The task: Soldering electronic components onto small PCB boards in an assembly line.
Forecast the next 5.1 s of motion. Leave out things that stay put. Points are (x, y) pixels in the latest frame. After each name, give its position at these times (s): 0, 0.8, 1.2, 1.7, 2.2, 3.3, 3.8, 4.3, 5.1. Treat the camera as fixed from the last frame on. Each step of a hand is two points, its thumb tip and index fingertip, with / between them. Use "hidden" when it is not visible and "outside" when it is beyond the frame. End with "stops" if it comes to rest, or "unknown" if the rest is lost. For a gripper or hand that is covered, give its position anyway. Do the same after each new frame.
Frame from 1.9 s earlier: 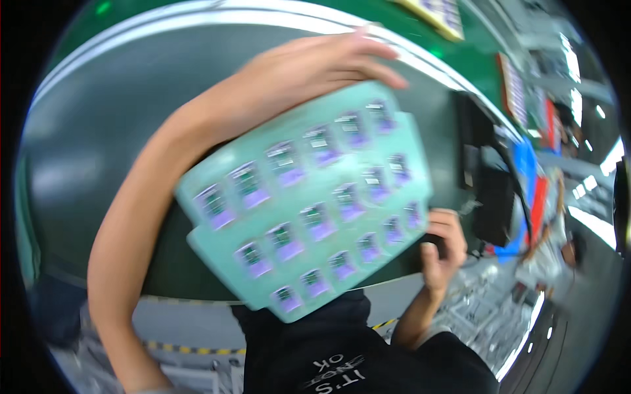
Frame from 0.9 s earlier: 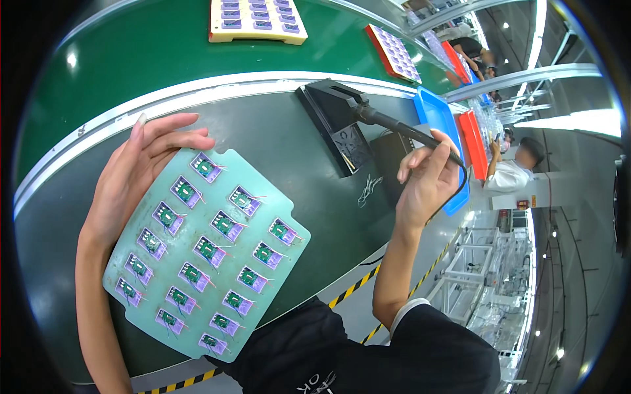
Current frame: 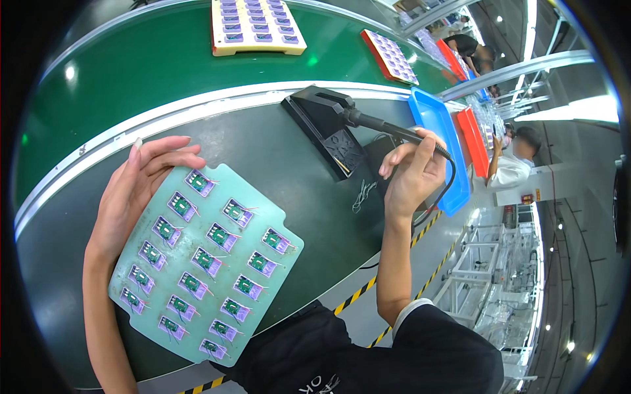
mint green fixture tray of small PCB modules: (202, 262) (203, 270) (205, 267) (212, 268) (203, 270) (200, 259) (208, 264) (213, 267) (220, 259)
left hand: (135, 140)/(189, 140) (155, 135)/(205, 125) (170, 139)/(209, 128) (173, 137)/(209, 130) (175, 143)/(208, 133) (164, 146)/(196, 128) (164, 135)/(191, 122) (164, 134)/(190, 123) (166, 135)/(195, 122)
right hand: (432, 139)/(415, 129) (413, 135)/(415, 113) (419, 136)/(409, 127) (419, 134)/(423, 132) (425, 138)/(417, 135) (416, 137)/(415, 122) (413, 134)/(412, 120) (411, 133)/(407, 126) (395, 136)/(410, 119)

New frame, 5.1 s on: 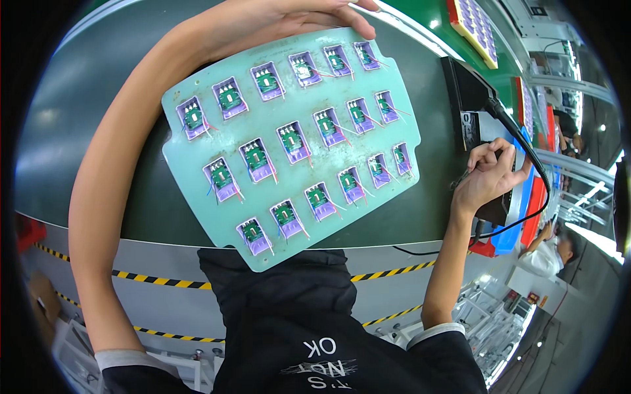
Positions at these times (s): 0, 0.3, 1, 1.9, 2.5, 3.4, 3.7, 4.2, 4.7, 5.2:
left hand: outside/(365, 4) outside/(366, 7) outside/(366, 7) outside/(360, 2) outside outside/(374, 5) outside/(374, 4) outside/(378, 12) outside/(371, 8) outside/(365, 3)

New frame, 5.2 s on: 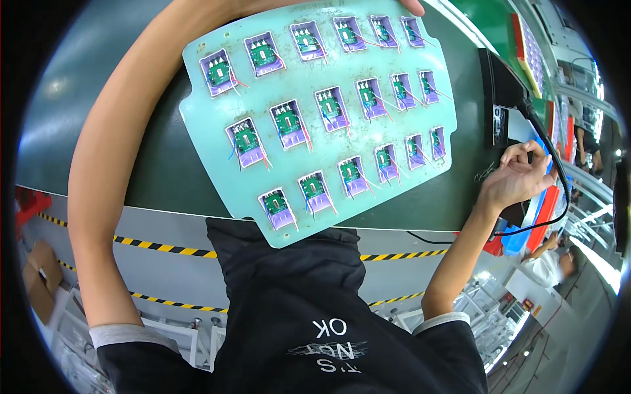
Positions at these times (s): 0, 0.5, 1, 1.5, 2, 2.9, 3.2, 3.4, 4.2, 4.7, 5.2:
mint green fixture tray of small PCB modules: (325, 114) (333, 115) (335, 116) (334, 117) (331, 116) (342, 108) (362, 103) (355, 106) (333, 112) (331, 118) (330, 121)

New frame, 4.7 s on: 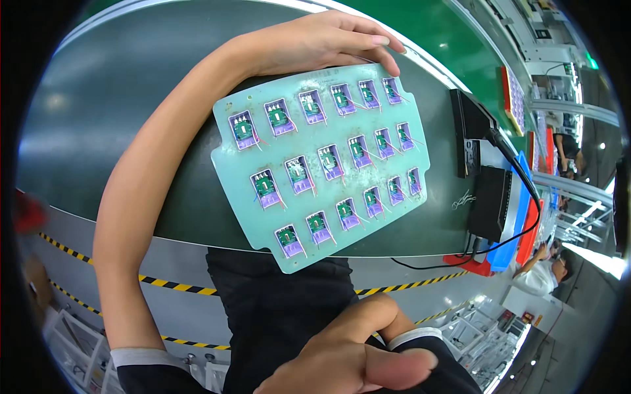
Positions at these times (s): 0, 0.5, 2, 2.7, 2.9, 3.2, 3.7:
left hand: (389, 42)/(402, 52) (389, 43)/(403, 53) (383, 47)/(399, 57) (368, 30)/(386, 50) (329, 8)/(345, 33) (160, 122)/(187, 128) (176, 173)/(212, 195)

